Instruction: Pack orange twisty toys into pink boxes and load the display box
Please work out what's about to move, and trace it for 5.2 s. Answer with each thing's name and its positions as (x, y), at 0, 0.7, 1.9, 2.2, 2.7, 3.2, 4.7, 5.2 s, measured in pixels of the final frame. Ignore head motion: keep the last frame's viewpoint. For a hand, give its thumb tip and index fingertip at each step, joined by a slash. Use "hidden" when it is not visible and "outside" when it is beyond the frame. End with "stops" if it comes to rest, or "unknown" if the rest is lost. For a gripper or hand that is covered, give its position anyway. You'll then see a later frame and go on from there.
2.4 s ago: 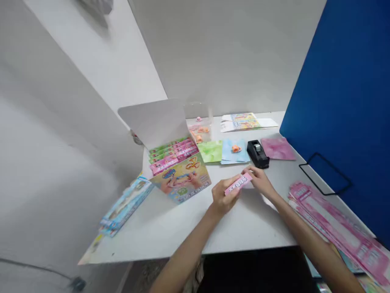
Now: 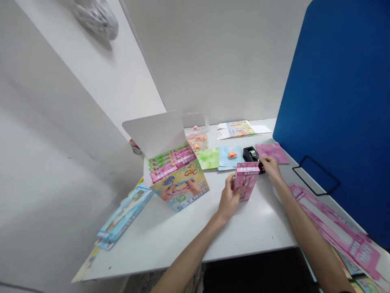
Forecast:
pink toy box: (246, 181) (246, 180) (245, 180) (245, 180) (241, 177) (233, 174) (234, 174) (228, 177)
left hand: (243, 187)/(236, 174) (243, 187)/(236, 174) (242, 186)/(236, 173) (242, 186)/(236, 173) (235, 182)/(230, 176) (232, 179)/(226, 173) (232, 179)/(227, 174) (229, 182)/(228, 175)
right hand: (258, 157)/(259, 161) (260, 159)/(262, 163) (260, 164)/(264, 165) (258, 165)/(262, 165) (252, 165)/(256, 167) (252, 164)/(249, 167) (253, 163)/(249, 165) (249, 171)/(246, 173)

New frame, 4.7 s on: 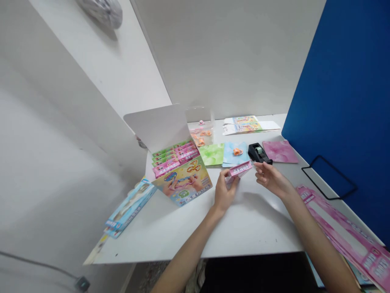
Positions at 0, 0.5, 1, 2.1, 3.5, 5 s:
pink toy box: (239, 173) (232, 175) (235, 178) (235, 178) (241, 181) (244, 185)
left hand: (237, 177)/(232, 172) (234, 180)/(232, 174) (237, 182)/(241, 177) (237, 182)/(242, 177) (242, 191)/(243, 178) (258, 199)/(246, 177)
right hand: (260, 162)/(255, 164) (255, 170)/(252, 172) (248, 175)/(250, 178) (245, 176)/(249, 180) (249, 172)/(246, 177) (268, 154)/(269, 158)

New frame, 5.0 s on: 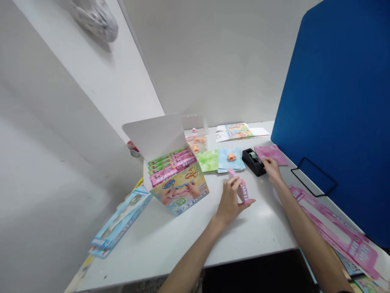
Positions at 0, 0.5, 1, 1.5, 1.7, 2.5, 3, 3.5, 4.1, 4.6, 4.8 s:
pink toy box: (241, 188) (241, 188) (241, 188) (241, 188) (241, 188) (240, 189) (236, 193) (244, 195) (235, 184) stops
left hand: (254, 201)/(243, 180) (254, 201)/(244, 180) (254, 201)/(243, 180) (254, 201)/(243, 180) (254, 201)/(243, 180) (255, 202)/(243, 183) (259, 219)/(239, 187) (254, 204)/(249, 194) (240, 191)/(244, 183) stops
right hand: (260, 158)/(262, 162) (261, 159)/(263, 163) (261, 160)/(265, 165) (262, 163)/(266, 164) (262, 164)/(266, 164) (261, 166)/(266, 167) (258, 171)/(262, 170) (246, 171)/(248, 171) (248, 174)/(249, 176) (244, 176)/(247, 180) (244, 176)/(247, 180)

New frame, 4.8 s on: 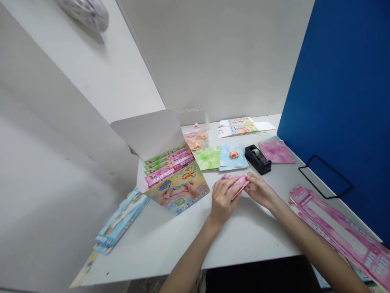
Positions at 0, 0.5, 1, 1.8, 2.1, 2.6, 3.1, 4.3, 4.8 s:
pink toy box: (236, 184) (237, 184) (237, 187) (238, 194) (238, 194) (229, 195) (236, 211) (235, 202) (229, 202)
left hand: (240, 190)/(244, 183) (240, 190)/(245, 182) (242, 194)/(246, 186) (244, 196)/(240, 186) (244, 196)/(240, 186) (228, 190)/(218, 178) (229, 177)/(224, 173) (243, 186)/(236, 170) (231, 178)/(227, 166)
right hand: (246, 177)/(249, 180) (245, 178)/(249, 180) (245, 182)/(248, 186) (248, 186)/(247, 183) (249, 186)/(247, 184) (242, 197)/(241, 189) (235, 201)/(239, 181) (248, 177)/(248, 180) (254, 173)/(254, 175)

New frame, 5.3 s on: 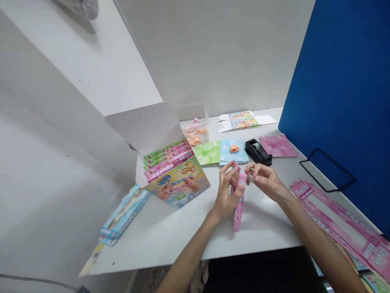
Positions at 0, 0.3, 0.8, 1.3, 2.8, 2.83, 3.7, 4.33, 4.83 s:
pink toy box: (239, 200) (236, 202) (234, 204) (235, 203) (233, 210) (233, 210) (235, 172) (150, 152) (168, 168)
left hand: (243, 186)/(240, 168) (243, 183)/(243, 168) (244, 183)/(244, 169) (245, 183)/(244, 170) (249, 188)/(242, 172) (249, 188)/(241, 171) (239, 175)/(247, 177) (243, 178)/(247, 179) (246, 183)/(251, 183)
right hand: (254, 178)/(254, 178) (250, 174)/(252, 177) (248, 175)/(250, 177) (247, 175)/(251, 177) (247, 184)/(255, 182) (247, 184)/(255, 181) (254, 148)/(253, 151) (127, 116)/(156, 125) (151, 177)/(157, 175)

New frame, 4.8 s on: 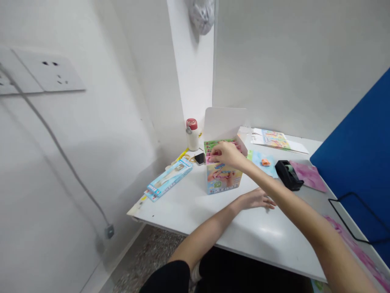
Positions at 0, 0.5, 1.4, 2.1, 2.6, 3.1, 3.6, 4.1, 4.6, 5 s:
flat pink window box: (360, 256) (360, 256) (378, 281) (329, 201) (280, 179) (282, 188) (280, 192) (271, 192) (261, 207) (262, 207)
left hand: (278, 195)/(280, 197) (277, 191)/(278, 191) (277, 194)/(277, 191) (274, 186)/(279, 193) (269, 181)/(261, 167) (269, 188)/(269, 186) (268, 180)/(275, 184) (265, 181)/(274, 194) (269, 182)/(276, 197) unknown
right hand: (209, 158)/(213, 159) (273, 184)/(270, 175) (328, 241)/(325, 228) (348, 194)/(363, 177) (273, 178)/(271, 182) (286, 175)/(284, 171) (267, 186)/(261, 178) (267, 185)/(271, 168) (271, 186)/(271, 185) (277, 199)/(276, 204)

